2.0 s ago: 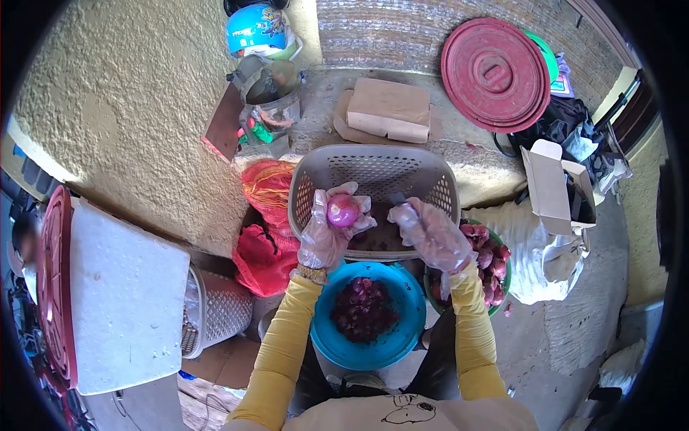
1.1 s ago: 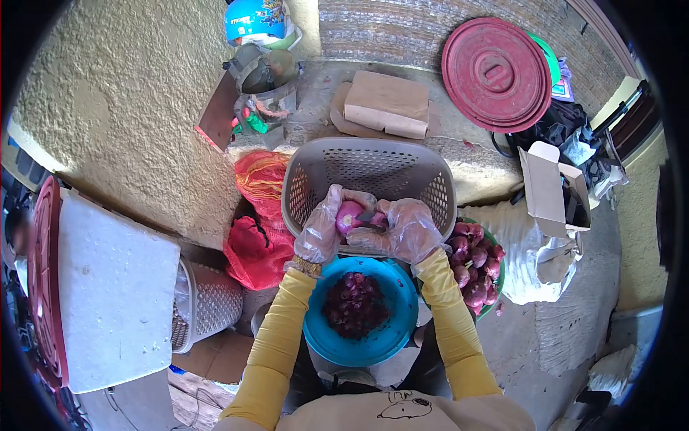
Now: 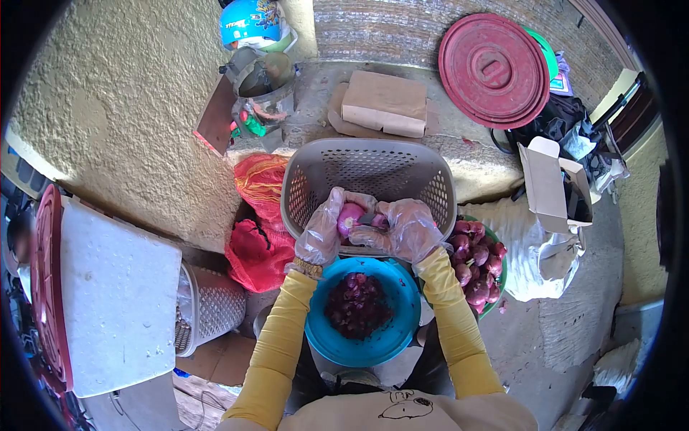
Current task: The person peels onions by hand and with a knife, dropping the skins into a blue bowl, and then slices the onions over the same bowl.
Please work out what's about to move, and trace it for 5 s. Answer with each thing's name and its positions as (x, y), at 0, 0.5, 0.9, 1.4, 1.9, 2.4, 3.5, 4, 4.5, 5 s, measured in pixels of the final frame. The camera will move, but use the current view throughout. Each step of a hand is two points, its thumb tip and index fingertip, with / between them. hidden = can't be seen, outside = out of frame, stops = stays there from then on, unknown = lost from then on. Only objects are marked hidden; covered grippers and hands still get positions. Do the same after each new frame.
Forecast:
red onion: (351, 220) (352, 221) (351, 219) (335, 208) (355, 227) (356, 230) (336, 203) (339, 212) (359, 221) (357, 221)
small knife with pink handle: (377, 220) (379, 223) (376, 230) (373, 265) (382, 226) (381, 231) (367, 281) (380, 245) (380, 222) (379, 229)
left hand: (331, 187)/(365, 204) (333, 189)/(367, 207) (335, 188)/(366, 202) (310, 180)/(348, 192) (338, 192)/(365, 220) (344, 196)/(368, 224) (321, 182)/(354, 184) (324, 184)/(353, 200) (348, 203)/(359, 212) (353, 224)/(353, 201)
right hand: (356, 241)/(375, 214) (361, 237)/(375, 218) (359, 249)/(373, 229) (355, 292)/(373, 272) (365, 253)/(387, 224) (369, 253)/(382, 225) (353, 310)/(365, 287) (364, 282)/(379, 256) (362, 245)/(387, 223) (363, 248)/(380, 224)

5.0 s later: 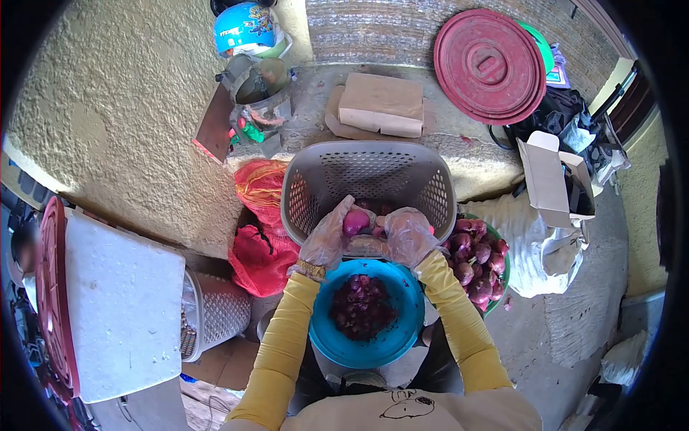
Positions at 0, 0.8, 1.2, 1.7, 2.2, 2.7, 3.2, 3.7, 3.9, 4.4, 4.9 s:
small knife with pink handle: (378, 231) (377, 229) (380, 221) (381, 224) (377, 230) (373, 252) (383, 225) (379, 227) (378, 235) (382, 223) (379, 225)
left hand: (353, 226)/(352, 204) (344, 197)/(368, 211) (341, 196)/(371, 205) (336, 196)/(364, 203) (335, 196)/(369, 201) (330, 194)/(363, 195) stops
right hand: (362, 250)/(379, 225) (358, 246)/(373, 222) (356, 241)/(376, 215) (356, 242)/(379, 222) (356, 245)/(373, 223) (359, 285)/(378, 261) (355, 248)/(386, 225) (353, 242)/(376, 226) (354, 248)/(375, 229) (354, 240)/(386, 225) (352, 242)/(381, 223)

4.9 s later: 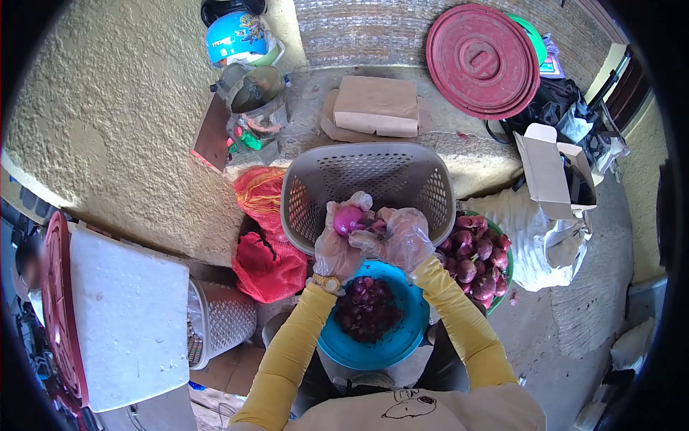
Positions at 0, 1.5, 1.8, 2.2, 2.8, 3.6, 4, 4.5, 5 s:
red onion: (349, 221) (356, 222) (355, 222) (357, 223) (355, 223) (352, 219) (363, 212) (361, 212) (358, 216)
small knife with pink handle: (377, 226) (380, 228) (381, 228) (379, 231) (380, 234) (385, 229) (399, 216) (395, 216) (393, 218)
left hand: (330, 201)/(357, 200) (331, 201)/(361, 205) (330, 199)/(363, 205) (331, 201)/(364, 205) (331, 200)/(366, 208) (330, 199)/(361, 197) (344, 202)/(365, 190) stops
right hand: (350, 245)/(379, 224) (362, 245)/(386, 222) (360, 246)/(389, 225) (360, 248)/(386, 228) (360, 255)/(380, 228) (364, 248)/(391, 228) (374, 229)/(403, 220) (368, 234)/(404, 223) (370, 238)/(394, 222)

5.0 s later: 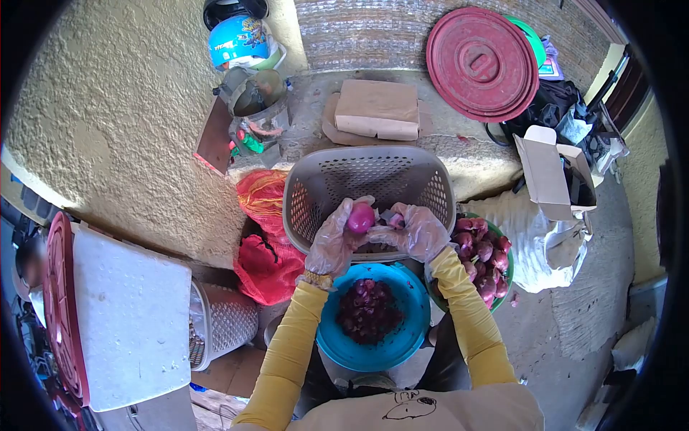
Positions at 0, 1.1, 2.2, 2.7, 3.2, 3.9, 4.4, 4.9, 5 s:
small knife with pink handle: (394, 220) (385, 227) (386, 223) (383, 232) (386, 225) (389, 222) (386, 224) (376, 237) (379, 240)
left hand: (345, 201)/(367, 201) (346, 203)/(370, 211) (355, 213)/(370, 213) (352, 211)/(366, 211) (354, 206)/(371, 213) (341, 202)/(360, 199) (353, 207)/(372, 206) (344, 203)/(362, 203) (339, 200)/(359, 200)
right hand: (371, 240)/(395, 224) (365, 248)/(391, 228) (360, 245)/(392, 225) (360, 249)/(390, 234) (361, 243)/(393, 225) (363, 246)/(391, 222) (359, 246)/(387, 224) (364, 259)/(380, 239) (366, 260)/(382, 240)

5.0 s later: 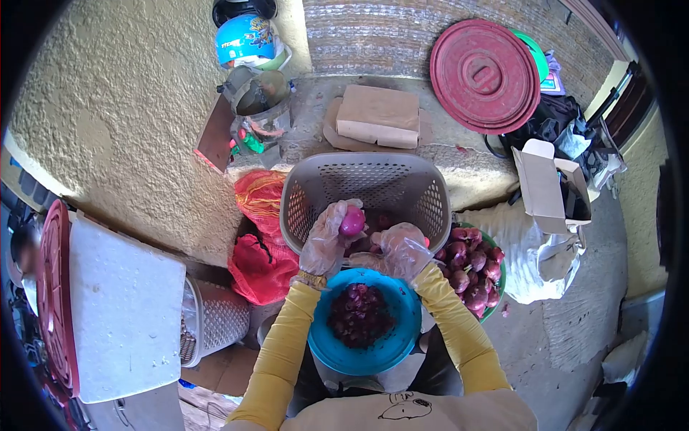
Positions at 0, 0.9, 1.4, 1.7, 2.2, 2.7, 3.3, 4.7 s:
red onion: (352, 221) (359, 227) (360, 227) (373, 190) (378, 202) (376, 201) (373, 204) (339, 188)
small knife with pink handle: (375, 246) (377, 235) (384, 225) (412, 189) (413, 202) (410, 204) (407, 210) (391, 234)
left hand: (338, 205)/(357, 205) (353, 236)/(348, 202) (354, 214)/(365, 210) (370, 187)/(382, 176) (352, 169)/(383, 177) (356, 167)/(385, 183) (350, 171)/(375, 185) (308, 154)/(340, 165)
right hand: (361, 265)/(377, 246) (359, 249)/(384, 237) (359, 249)/(385, 225) (372, 223)/(409, 190) (373, 244)/(415, 199) (372, 235)/(416, 204) (371, 238)/(418, 211) (394, 223)/(387, 240)

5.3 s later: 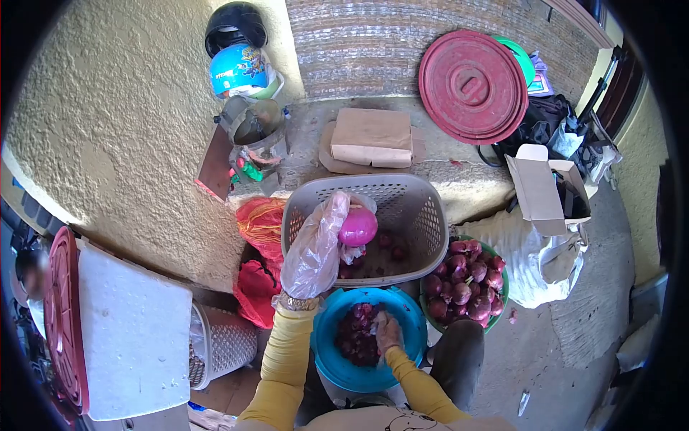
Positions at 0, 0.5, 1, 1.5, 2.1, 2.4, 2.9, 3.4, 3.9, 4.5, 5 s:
red onion: (357, 226) (357, 232) (367, 227) (362, 211) (346, 222) (355, 227) (357, 227) (356, 227) (358, 226) (360, 227) (364, 227)
small knife with pink handle: (397, 239) (409, 222) (404, 211) (399, 211) (385, 209) (384, 224) (382, 229) (382, 231) (384, 235) (385, 228) (386, 224)
left hand: (328, 190)/(361, 204) (340, 195)/(368, 217) (347, 200)/(379, 197) (337, 189)/(368, 180) (324, 201)/(341, 204) (340, 225)/(347, 193) (344, 196)/(366, 209) (342, 196)/(362, 209) (341, 196)/(363, 207) (341, 192)/(367, 210) (346, 193)/(375, 208)
right hand: (381, 312)/(378, 320) (393, 243)/(402, 219) (374, 246)/(394, 213) (363, 235)/(382, 209) (383, 229)/(385, 208) (358, 260)/(387, 225) (363, 260)/(393, 226) (362, 259)/(395, 227) (362, 259)/(395, 232) (362, 260)/(398, 233) (363, 263)/(396, 226)

